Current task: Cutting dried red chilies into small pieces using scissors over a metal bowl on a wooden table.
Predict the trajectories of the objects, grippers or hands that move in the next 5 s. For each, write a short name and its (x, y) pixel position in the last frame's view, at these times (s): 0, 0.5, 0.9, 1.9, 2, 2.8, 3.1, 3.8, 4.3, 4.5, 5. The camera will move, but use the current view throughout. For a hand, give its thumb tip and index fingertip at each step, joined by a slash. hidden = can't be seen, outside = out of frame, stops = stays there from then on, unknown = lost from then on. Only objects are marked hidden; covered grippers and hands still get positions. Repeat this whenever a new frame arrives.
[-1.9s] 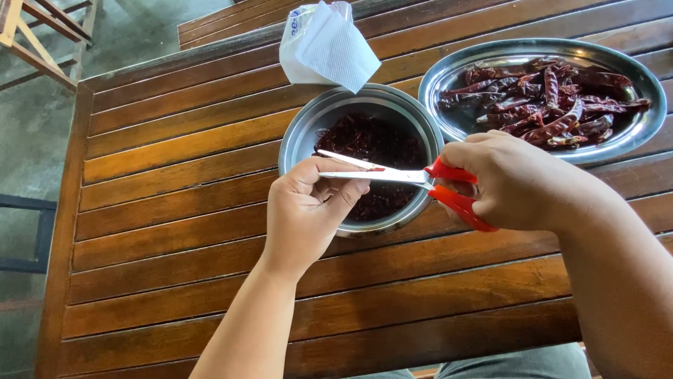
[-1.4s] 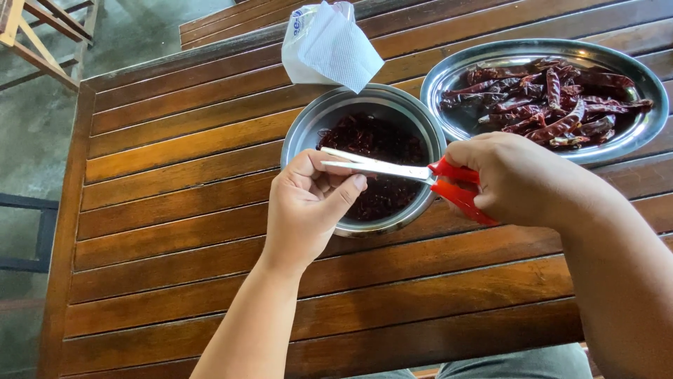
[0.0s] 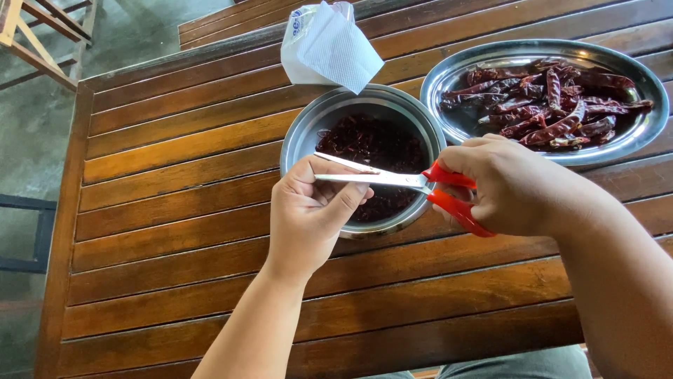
dried red chili: (370, 174) (359, 177) (363, 173) (355, 170) (356, 171) (359, 175) (354, 170) (365, 170) (369, 172) (363, 181) (366, 176)
left hand: (366, 186)/(362, 177) (362, 180)/(355, 178) (366, 184)/(357, 176) (358, 178)/(350, 171) (360, 178)/(352, 172) (359, 181)/(349, 177) (354, 179)/(347, 174) (361, 180)/(355, 173) (367, 186)/(363, 177) stops
right hand: (437, 205)/(445, 192) (449, 203)/(456, 192) (442, 210)/(446, 192) (444, 208)/(463, 194) (443, 209)/(457, 193) (453, 193)/(460, 190) (445, 206)/(458, 194) (453, 203)/(455, 188) (448, 206)/(451, 194) (454, 209)/(466, 201) (441, 212)/(455, 195)

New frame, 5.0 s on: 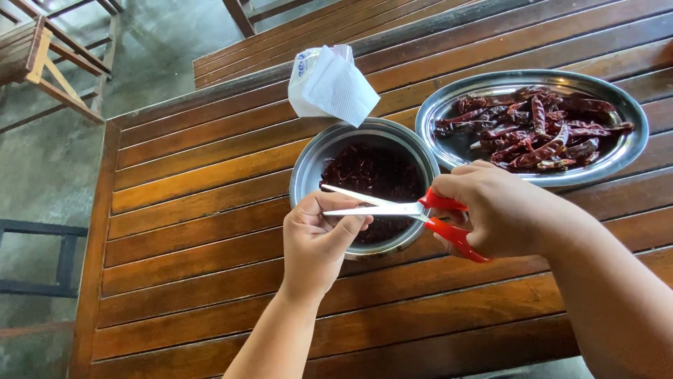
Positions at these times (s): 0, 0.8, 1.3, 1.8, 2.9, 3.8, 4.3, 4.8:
left hand: (363, 214)/(361, 208) (363, 216)/(359, 213) (359, 209)/(351, 208) (364, 214)/(353, 204) (365, 217)/(346, 209) (361, 208)/(344, 197) (359, 210)/(345, 201) (362, 211)/(349, 204)
right hand: (434, 235)/(447, 219) (432, 228)/(440, 217) (441, 225)/(442, 215) (434, 227)/(450, 217) (441, 236)/(440, 220) (442, 231)/(451, 217) (436, 227)/(457, 218) (432, 221)/(456, 216)

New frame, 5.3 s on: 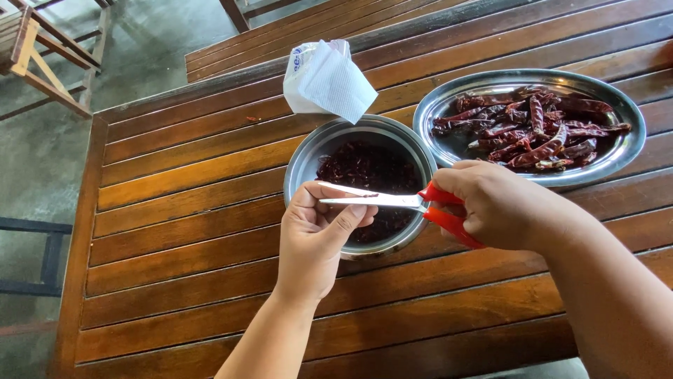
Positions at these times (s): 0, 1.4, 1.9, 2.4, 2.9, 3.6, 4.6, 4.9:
dried red chili: (366, 197) (369, 205) (367, 200) (370, 204) (370, 211) (366, 206) (360, 207) (359, 198)
left hand: (359, 207)/(347, 197) (368, 213)/(350, 202) (365, 209)/(341, 200) (370, 212)/(349, 200) (371, 215)/(348, 197) (368, 213)/(347, 194) (364, 212)/(340, 190) (365, 210)/(338, 186)

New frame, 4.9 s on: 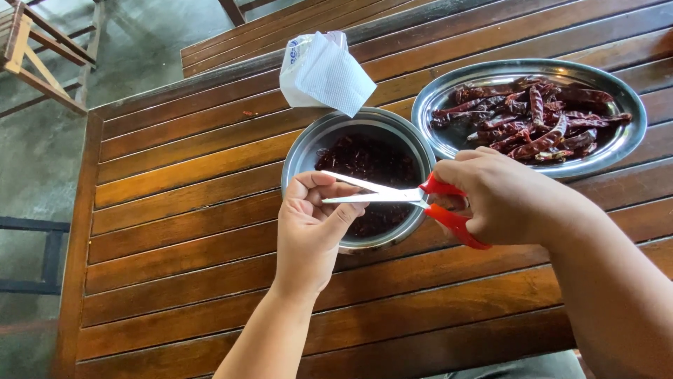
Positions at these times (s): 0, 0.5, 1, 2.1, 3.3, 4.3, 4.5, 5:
left hand: (363, 205)/(336, 181) (362, 201)/(341, 183) (353, 196)/(335, 184) (348, 199)/(329, 183) (359, 201)/(343, 187) (354, 201)/(335, 186) stops

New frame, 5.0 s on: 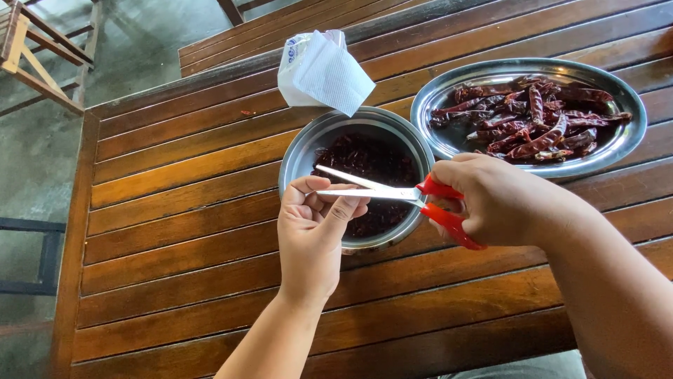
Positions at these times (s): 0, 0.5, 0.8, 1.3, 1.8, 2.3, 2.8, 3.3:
red-handled scissors: (409, 194) (408, 196) (408, 195) (411, 196) (406, 198) (405, 196) (404, 198) (420, 174)
left hand: (350, 198)/(329, 184) (353, 199)/(329, 185) (353, 198)/(330, 186) (349, 199)/(326, 187) (344, 196)/(324, 185) (345, 195)/(322, 190) (358, 200)/(333, 187) (363, 201)/(355, 195)
right hand: (434, 220)/(448, 207) (431, 218)/(450, 209) (436, 218)/(445, 205) (440, 225)/(451, 213) (429, 220)/(449, 213) (438, 223)/(449, 212) (432, 219)/(447, 212) (451, 214)/(455, 192)

